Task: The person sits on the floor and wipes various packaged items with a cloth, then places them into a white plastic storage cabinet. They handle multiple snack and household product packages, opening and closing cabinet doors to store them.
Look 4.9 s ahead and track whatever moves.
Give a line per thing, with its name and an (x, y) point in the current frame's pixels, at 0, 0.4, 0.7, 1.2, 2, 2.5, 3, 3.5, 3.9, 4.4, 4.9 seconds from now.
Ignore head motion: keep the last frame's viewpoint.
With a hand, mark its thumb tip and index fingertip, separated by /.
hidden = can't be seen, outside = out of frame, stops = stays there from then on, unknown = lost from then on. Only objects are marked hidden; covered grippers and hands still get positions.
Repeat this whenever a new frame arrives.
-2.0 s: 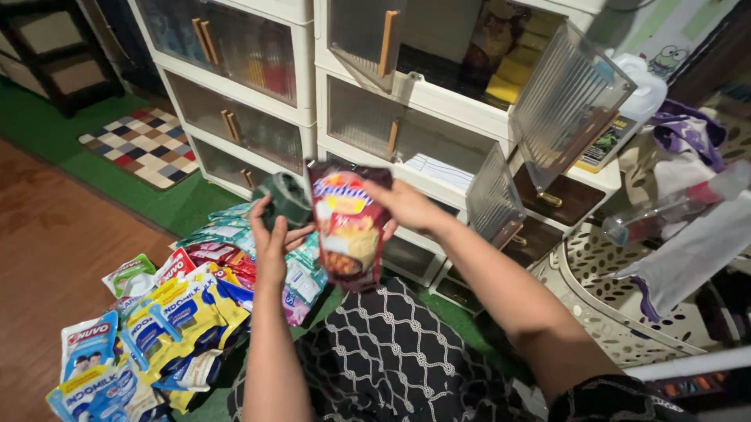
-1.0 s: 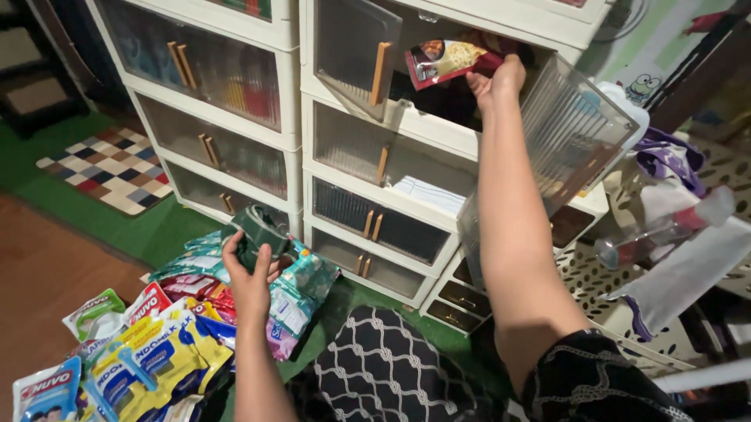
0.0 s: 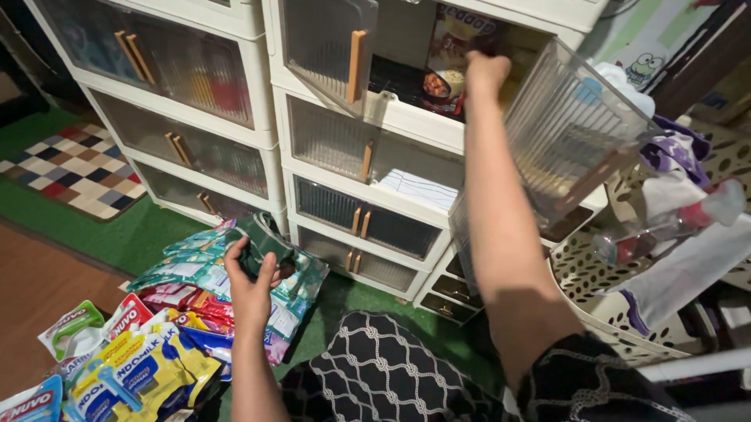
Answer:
dark red Sedaap pouch: (458, 59) (465, 49) (466, 45) (465, 45) (431, 86) stops
green checked wiping cloth: (261, 245) (262, 246) (257, 244) (259, 243) (230, 261) (237, 263) (254, 271) (245, 274) (237, 281) (234, 283) (227, 291)
left hand: (270, 255)/(245, 239) (271, 258)/(245, 243) (266, 256)/(240, 241) (266, 254)/(238, 240) (229, 280)/(188, 271) (221, 273)/(175, 281) outside (162, 395)/(175, 406) (177, 383)/(185, 382) (175, 393)/(180, 387) (187, 407)/(201, 407)
right hand: (474, 46)/(489, 48) (428, 90)/(420, 88) (432, 81)/(433, 67) (428, 81)/(435, 67) (233, 264)/(232, 226) (238, 260)/(252, 235) (244, 258)/(244, 246) (238, 264)/(236, 250) (232, 270)/(229, 257) (229, 273)/(225, 260) (225, 281)/(221, 266)

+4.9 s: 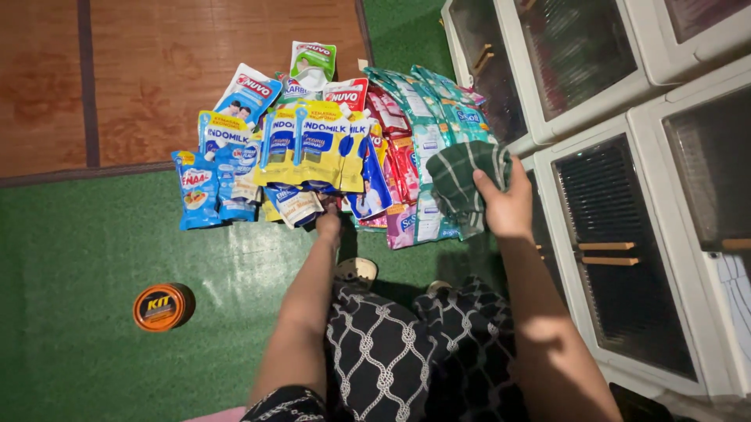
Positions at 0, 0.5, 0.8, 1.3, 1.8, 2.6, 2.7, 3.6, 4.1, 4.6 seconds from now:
dark red Sedaap pouch: (330, 205) (328, 205) (334, 208) (331, 164) (542, 163) (513, 178) (503, 172) (511, 167) (517, 163) (440, 191)
green checked wiping cloth: (467, 182) (463, 181) (457, 188) (413, 221) (531, 229) (507, 250) (503, 247) (501, 255) (520, 250) (511, 219)
left hand: (333, 200)/(337, 209) (335, 199)/(335, 202) (335, 201)/(339, 204) (323, 188)/(331, 202) (495, 245)/(468, 233) (454, 197)/(449, 170) (436, 180)/(433, 169) (439, 190)/(433, 169) (431, 190)/(450, 176) (450, 202)/(459, 176)
right hand: (477, 174)/(487, 155) (473, 175)/(483, 158) (468, 179)/(482, 162) (425, 192)/(424, 188) (555, 174)/(535, 141) (545, 182)/(520, 156) (538, 184)/(514, 157) (533, 194)/(507, 164) (543, 192)/(542, 162) (492, 256)/(511, 211)

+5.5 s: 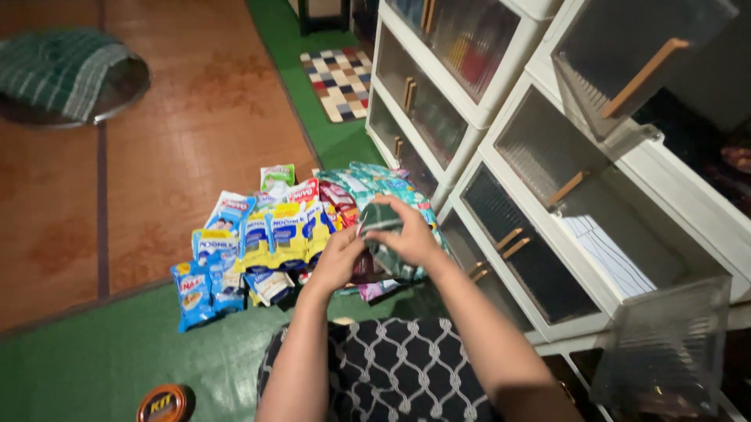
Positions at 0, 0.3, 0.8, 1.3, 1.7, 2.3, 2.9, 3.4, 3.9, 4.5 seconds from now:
dark red Sedaap pouch: (366, 260) (362, 247) (399, 234) (380, 269) (387, 248) (387, 248) (369, 240) (360, 220) (368, 233) (341, 227)
green checked wiping cloth: (387, 237) (384, 226) (446, 202) (391, 227) (413, 197) (424, 194) (389, 232) (364, 244) (399, 232) (400, 230)
left hand: (363, 237)/(374, 234) (361, 229)/(362, 226) (395, 237)/(397, 212) (380, 233)/(390, 231) (375, 224)/(384, 227) (364, 223)/(377, 228) (341, 217)/(358, 214) (340, 217)/(359, 210) (328, 212)/(351, 201) (301, 202)/(309, 188)
right hand: (365, 235)/(372, 207) (373, 209)/(386, 200) (475, 184)/(461, 182) (383, 215)/(397, 200) (420, 188)/(415, 174) (450, 175)/(433, 175) (418, 225)/(395, 191) (364, 243)/(364, 204) (387, 199)/(379, 195) (385, 220)/(381, 213)

